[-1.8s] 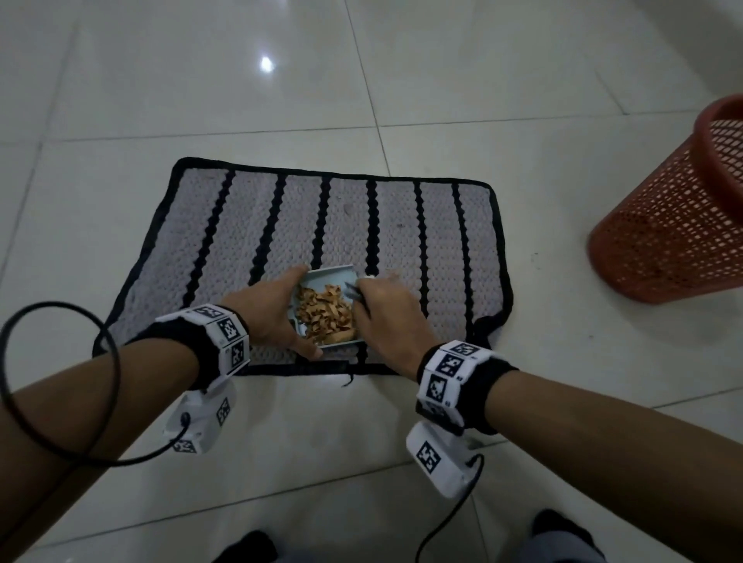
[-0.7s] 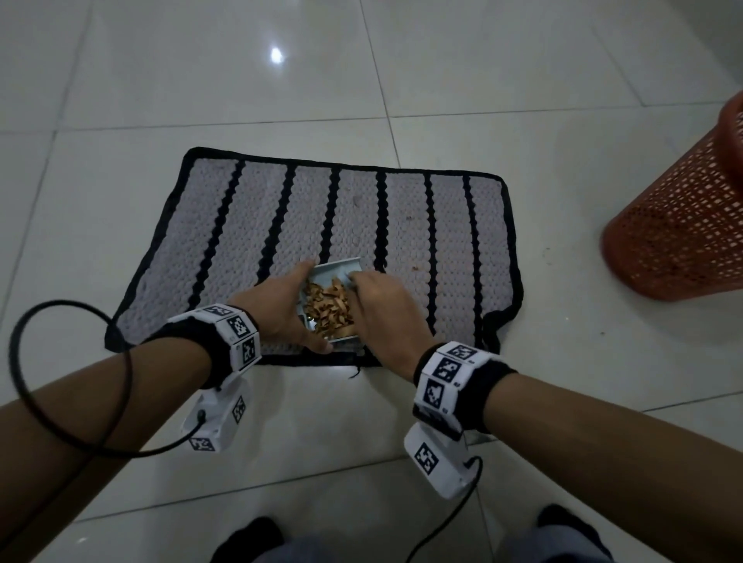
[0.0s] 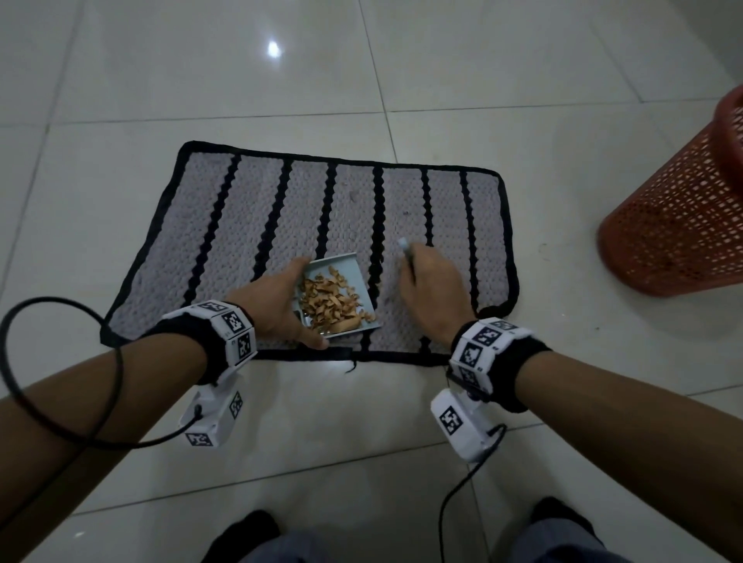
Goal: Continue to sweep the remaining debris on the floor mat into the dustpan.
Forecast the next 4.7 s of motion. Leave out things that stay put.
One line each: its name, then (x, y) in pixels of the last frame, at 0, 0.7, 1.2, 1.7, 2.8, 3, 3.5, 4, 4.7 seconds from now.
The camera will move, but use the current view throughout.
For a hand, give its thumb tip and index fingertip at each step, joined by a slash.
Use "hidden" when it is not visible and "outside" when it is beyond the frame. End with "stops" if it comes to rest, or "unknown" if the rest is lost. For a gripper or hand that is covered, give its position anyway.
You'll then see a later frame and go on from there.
light blue dustpan: (337, 297) (318, 294) (326, 298) (311, 338) (343, 310) (336, 317) (344, 312) (335, 324) (324, 320)
small blue hand brush: (405, 248) (323, 279) (369, 257) (403, 239) (341, 260) (335, 279) (369, 236) (356, 246) (401, 245)
pile of tan debris: (332, 303) (311, 309) (323, 308) (308, 351) (343, 321) (338, 323) (343, 320) (335, 333) (323, 330)
left hand: (328, 348)/(309, 259) (331, 348)/(310, 264) (346, 340)/(292, 283) (339, 382)/(271, 332) (374, 341)/(311, 311) (373, 340)/(311, 310) (374, 342)/(308, 313) (365, 355)/(293, 328) (355, 357)/(282, 321)
right hand: (401, 257)/(404, 266) (331, 309)/(329, 288) (378, 243)/(371, 237) (415, 220)/(406, 221) (352, 259)/(360, 270) (351, 277)/(349, 283) (376, 220)/(383, 233) (367, 246)/(377, 257) (413, 227)/(416, 242)

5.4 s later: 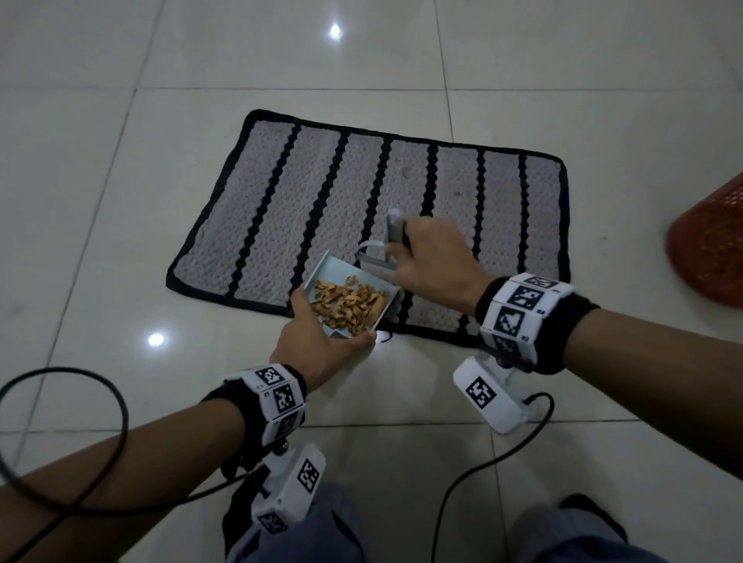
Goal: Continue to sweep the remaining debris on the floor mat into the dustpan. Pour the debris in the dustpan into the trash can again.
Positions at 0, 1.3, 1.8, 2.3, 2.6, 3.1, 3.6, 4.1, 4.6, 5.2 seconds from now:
light blue dustpan: (349, 297) (344, 292) (327, 240) (552, 116) outside outside outside outside outside (390, 279)
small blue hand brush: (384, 252) (409, 234) (464, 202) outside outside outside outside outside outside (515, 240)
pile of tan debris: (347, 304) (342, 299) (323, 249) (544, 127) outside outside outside hidden hidden hidden
left hand: (374, 334)/(317, 297) (368, 327)/(309, 289) (341, 289)/(296, 229) (551, 172)/(514, 74) outside outside outside outside outside (391, 320)/(364, 246)
right hand: (389, 248)/(406, 260) (415, 223)/(436, 236) (480, 178)/(488, 201) outside outside outside outside outside outside (523, 222)/(523, 236)

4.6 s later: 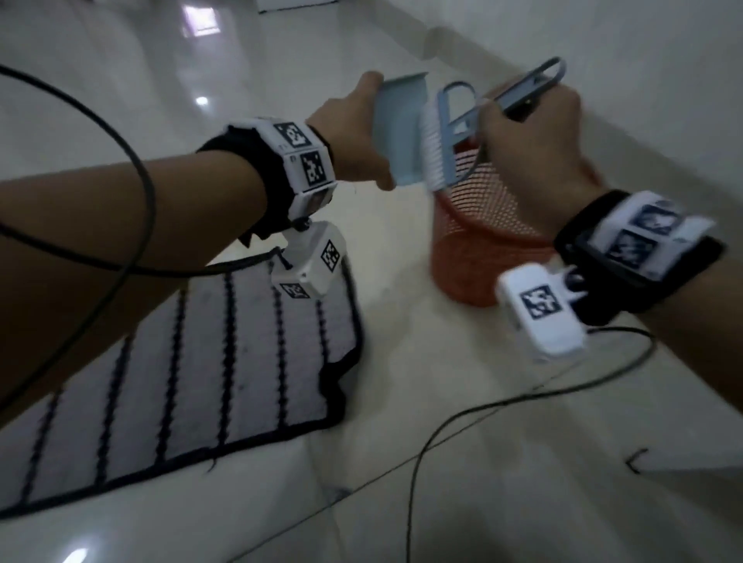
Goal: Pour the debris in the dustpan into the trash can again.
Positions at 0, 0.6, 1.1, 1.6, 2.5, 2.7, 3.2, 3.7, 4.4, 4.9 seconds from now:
light blue dustpan: (399, 130) (186, 410) (201, 375) (208, 379) (229, 354) (237, 355) (239, 358) (243, 352) (295, 289) (297, 290)
small blue hand brush: (456, 131) (276, 333) (239, 331) (236, 348) (307, 265) (289, 311) (300, 265) (320, 278) (321, 248) (325, 246)
left hand: (393, 184)/(377, 94) (186, 453)/(160, 387) (207, 410)/(175, 364) (216, 412)/(180, 372) (238, 383)/(201, 343) (244, 385)/(206, 340) (246, 388)/(208, 347) (253, 382)/(219, 342) (303, 310)/(271, 283) (303, 312)/(273, 288)
right hand: (485, 97)/(479, 109) (272, 318)/(284, 326) (236, 319)/(251, 326) (237, 328)/(245, 335) (305, 261)/(316, 271) (293, 310)/(297, 318) (307, 264)/(312, 269) (326, 268)/(321, 266) (323, 244)/(333, 251) (330, 236)/(331, 243)

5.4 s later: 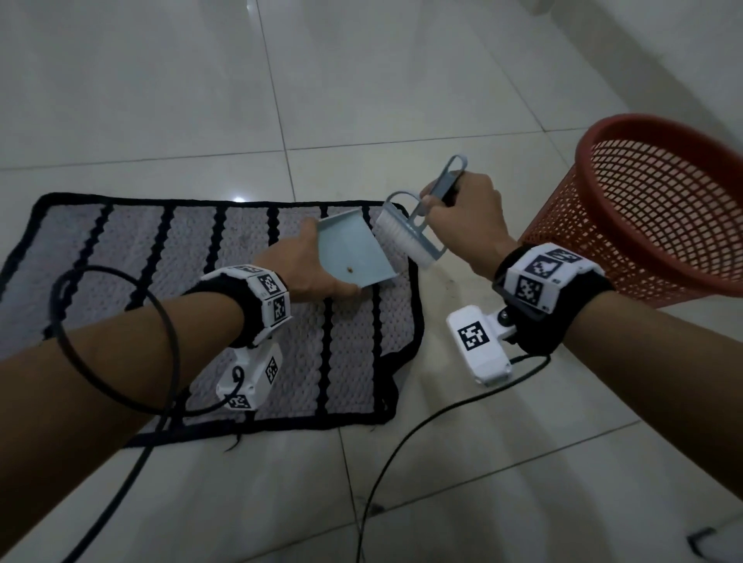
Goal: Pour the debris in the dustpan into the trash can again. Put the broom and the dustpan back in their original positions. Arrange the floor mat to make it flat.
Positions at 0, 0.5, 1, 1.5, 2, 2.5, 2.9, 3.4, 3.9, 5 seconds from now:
light blue dustpan: (352, 250) (470, 125) outside outside outside outside outside (711, 467) (672, 431) (624, 414)
small blue hand brush: (418, 221) (568, 125) outside outside outside outside outside (677, 457) (651, 426) (629, 418)
left hand: (359, 287)/(322, 230) (430, 188)/(441, 59) (690, 120)/outside (716, 157)/outside (726, 168)/outside outside (694, 337)/(712, 223) (589, 479)/(637, 408) (591, 428)/(596, 402) (315, 384)/(279, 319)
right hand: (433, 200)/(423, 204) (589, 95)/(579, 91) outside outside outside outside (716, 320)/(683, 268) (615, 486)/(619, 445) (620, 459)/(613, 446) (330, 410)/(333, 342)

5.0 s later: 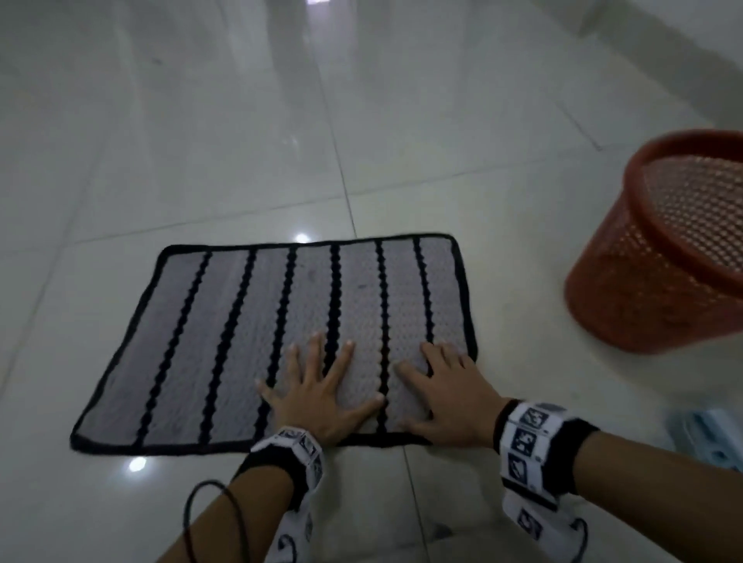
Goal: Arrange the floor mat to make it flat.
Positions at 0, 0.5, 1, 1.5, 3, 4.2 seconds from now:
gray floor mat with black stripes: (284, 337) (231, 318) (216, 313) (202, 309) (192, 305) (191, 306)
left hand: (382, 401)/(348, 342) (302, 350)/(270, 304) (274, 336)/(242, 295) (276, 329)/(240, 290) (282, 331)/(248, 295) (283, 332)/(248, 296)
right hand: (397, 424)/(396, 362) (320, 367)/(318, 319) (286, 349)/(286, 302) (292, 346)/(288, 301) (333, 371)/(332, 329) (355, 399)/(362, 346)

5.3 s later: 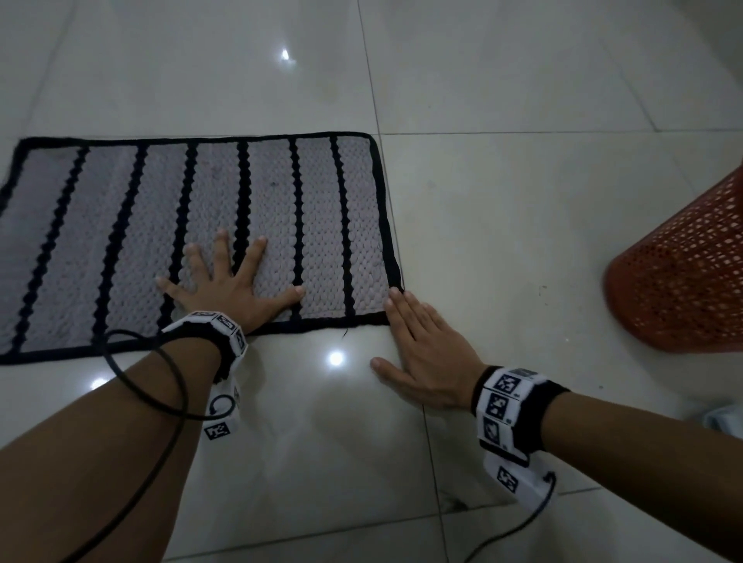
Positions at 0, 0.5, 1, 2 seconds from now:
right hand: (376, 357)/(391, 298) (392, 361)/(414, 307) (387, 328)/(395, 285) (342, 304)/(343, 265)

